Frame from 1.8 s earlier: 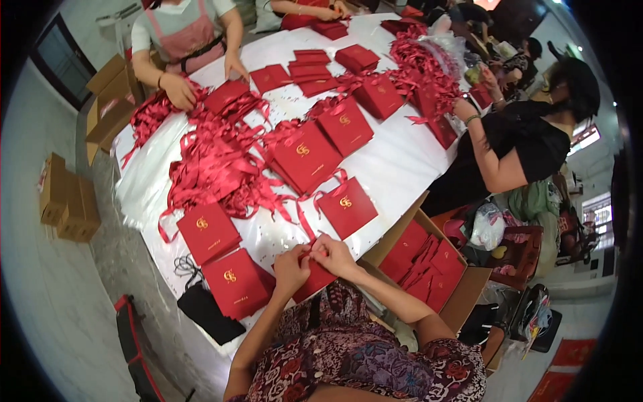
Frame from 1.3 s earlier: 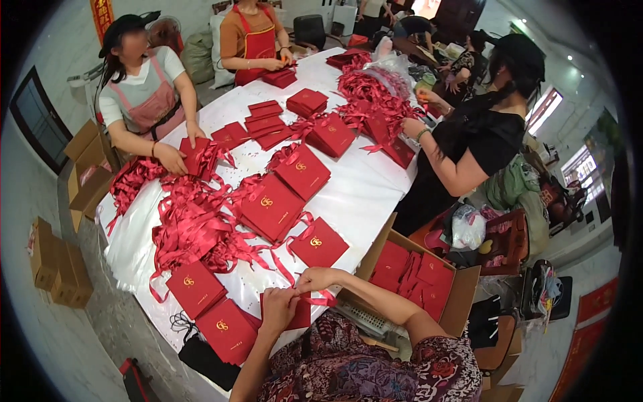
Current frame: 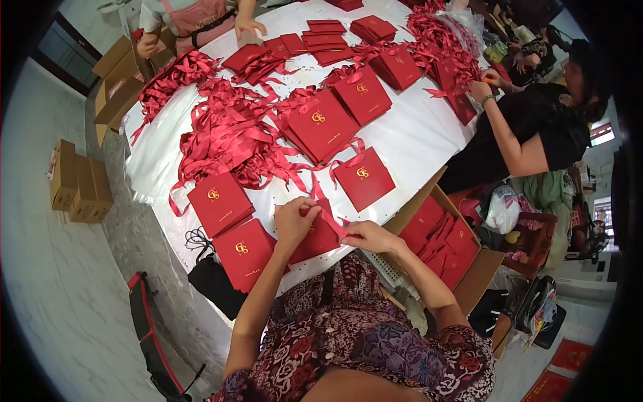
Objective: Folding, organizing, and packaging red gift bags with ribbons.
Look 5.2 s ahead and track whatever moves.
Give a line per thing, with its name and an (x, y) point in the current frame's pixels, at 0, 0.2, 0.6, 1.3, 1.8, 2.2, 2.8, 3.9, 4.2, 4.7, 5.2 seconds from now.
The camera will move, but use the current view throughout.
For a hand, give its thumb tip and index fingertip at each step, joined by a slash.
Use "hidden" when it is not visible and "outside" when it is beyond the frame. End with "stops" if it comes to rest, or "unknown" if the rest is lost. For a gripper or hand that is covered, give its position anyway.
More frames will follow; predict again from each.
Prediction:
red gift bag with gold logo: (311, 232) (318, 228) (316, 229) (316, 229) (319, 230) (320, 232) (323, 237) (320, 235) (325, 240) (325, 241) (327, 247)
red satin ribbon: (332, 222) (332, 210) (333, 219) (327, 209) (340, 207) (336, 206) (333, 209) (314, 216) (339, 242) (327, 230) (331, 237)
left hand: (320, 208)/(314, 205) (325, 214)/(317, 206) (332, 239)/(336, 241) (316, 229)/(312, 223) (303, 229)/(295, 213) (307, 228)/(302, 217) (302, 230)/(303, 223) (312, 227)/(302, 222) (317, 230)/(311, 227) (315, 225)/(309, 223) (311, 213)/(302, 211)
right hand: (343, 243)/(346, 239) (341, 215)/(334, 221) (337, 198)/(327, 200) (320, 238)/(313, 232) (321, 222)/(324, 219) (314, 222)/(317, 218) (314, 229)/(318, 226) (318, 218)/(319, 214) (319, 223)/(319, 226) (311, 196)/(310, 200) (327, 206)/(339, 204)

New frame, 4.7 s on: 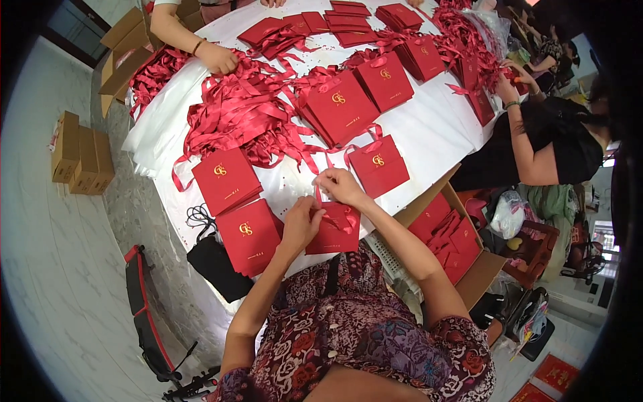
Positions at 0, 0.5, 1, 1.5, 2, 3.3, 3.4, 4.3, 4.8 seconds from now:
red gift bag with gold logo: (332, 228) (332, 234) (333, 233) (332, 211) (305, 196) (323, 217) (324, 217) (326, 222) (322, 224)
red satin ribbon: (334, 217) (336, 224) (337, 224) (339, 209) (321, 187) hidden hidden hidden hidden
red satin ribbon: hidden hidden hidden hidden hidden (380, 211) (378, 214) (316, 189) (350, 219)
left hand: (323, 211)/(317, 208) (318, 198)/(309, 196) (322, 197)/(322, 198) (322, 205)/(306, 185) (309, 211)/(303, 198) (325, 214)/(316, 189) (326, 213)/(317, 189) (328, 210)/(329, 198) (339, 221)/(341, 213)
right hand: (320, 181)/(319, 185) (335, 192)/(347, 190) (326, 196)/(327, 195) (346, 172)/(345, 172) (338, 157)/(334, 163) (375, 192)/(372, 192) (367, 196)/(365, 194) (335, 204)/(341, 198) (347, 212)/(352, 213)

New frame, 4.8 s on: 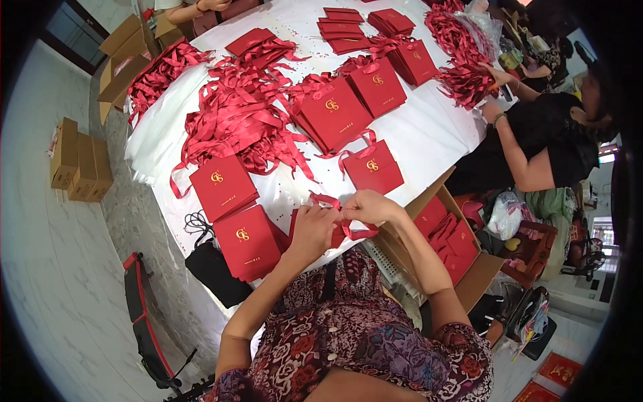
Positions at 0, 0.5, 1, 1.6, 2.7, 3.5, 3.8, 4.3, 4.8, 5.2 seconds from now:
red gift bag with gold logo: (318, 229) (330, 237) (324, 220) (330, 218) (329, 221) (328, 226) (330, 220) (329, 224) (329, 233) (329, 238)
red satin ribbon: (347, 223) (345, 210) (358, 221) (338, 215) (351, 198) (345, 199) (340, 195) (338, 229) (334, 221) (331, 225)
left hand: (335, 226)/(337, 217) (344, 225)/(335, 221) (327, 200)/(320, 197) (322, 228)/(323, 229) (317, 214)/(315, 197) (312, 212)/(313, 207) (319, 211)/(318, 209) (324, 216)/(317, 212) (323, 219)/(315, 216) (309, 198)/(299, 193)
right hand: (343, 217)/(349, 218) (342, 186)/(340, 192) (350, 209)/(341, 214) (355, 194)/(350, 192) (327, 207)/(330, 205) (320, 215)/(326, 213) (323, 212)/(327, 212) (326, 200)/(328, 200) (320, 187)/(321, 188) (330, 191)/(340, 192)

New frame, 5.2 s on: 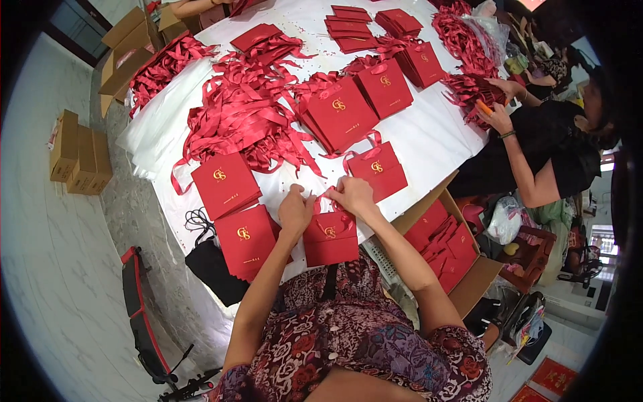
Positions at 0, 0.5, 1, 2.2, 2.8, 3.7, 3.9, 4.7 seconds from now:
red gift bag with gold logo: (331, 238) (330, 234) (335, 220) (372, 176) (377, 175) stops
red gift bag with gold logo: (246, 239) (246, 239) (246, 239) (252, 239) (254, 242) (320, 238) (317, 236) (317, 229)
red satin ribbon: (333, 225) (332, 222) (346, 207) (368, 156) stops
left hand: (311, 197)/(302, 192) (323, 200)/(319, 199) (330, 223)/(320, 199) (252, 224)/(242, 207) (270, 231)/(253, 213) (322, 224)/(315, 212) (322, 225)/(317, 211) (325, 222)/(324, 210)
right hand: (332, 191)/(342, 192) (325, 197)/(329, 197) (349, 168)/(347, 171) (375, 168)/(381, 159) (328, 176)/(331, 174) (334, 220)/(334, 216) (329, 220)/(335, 217) (334, 216)/(337, 215)

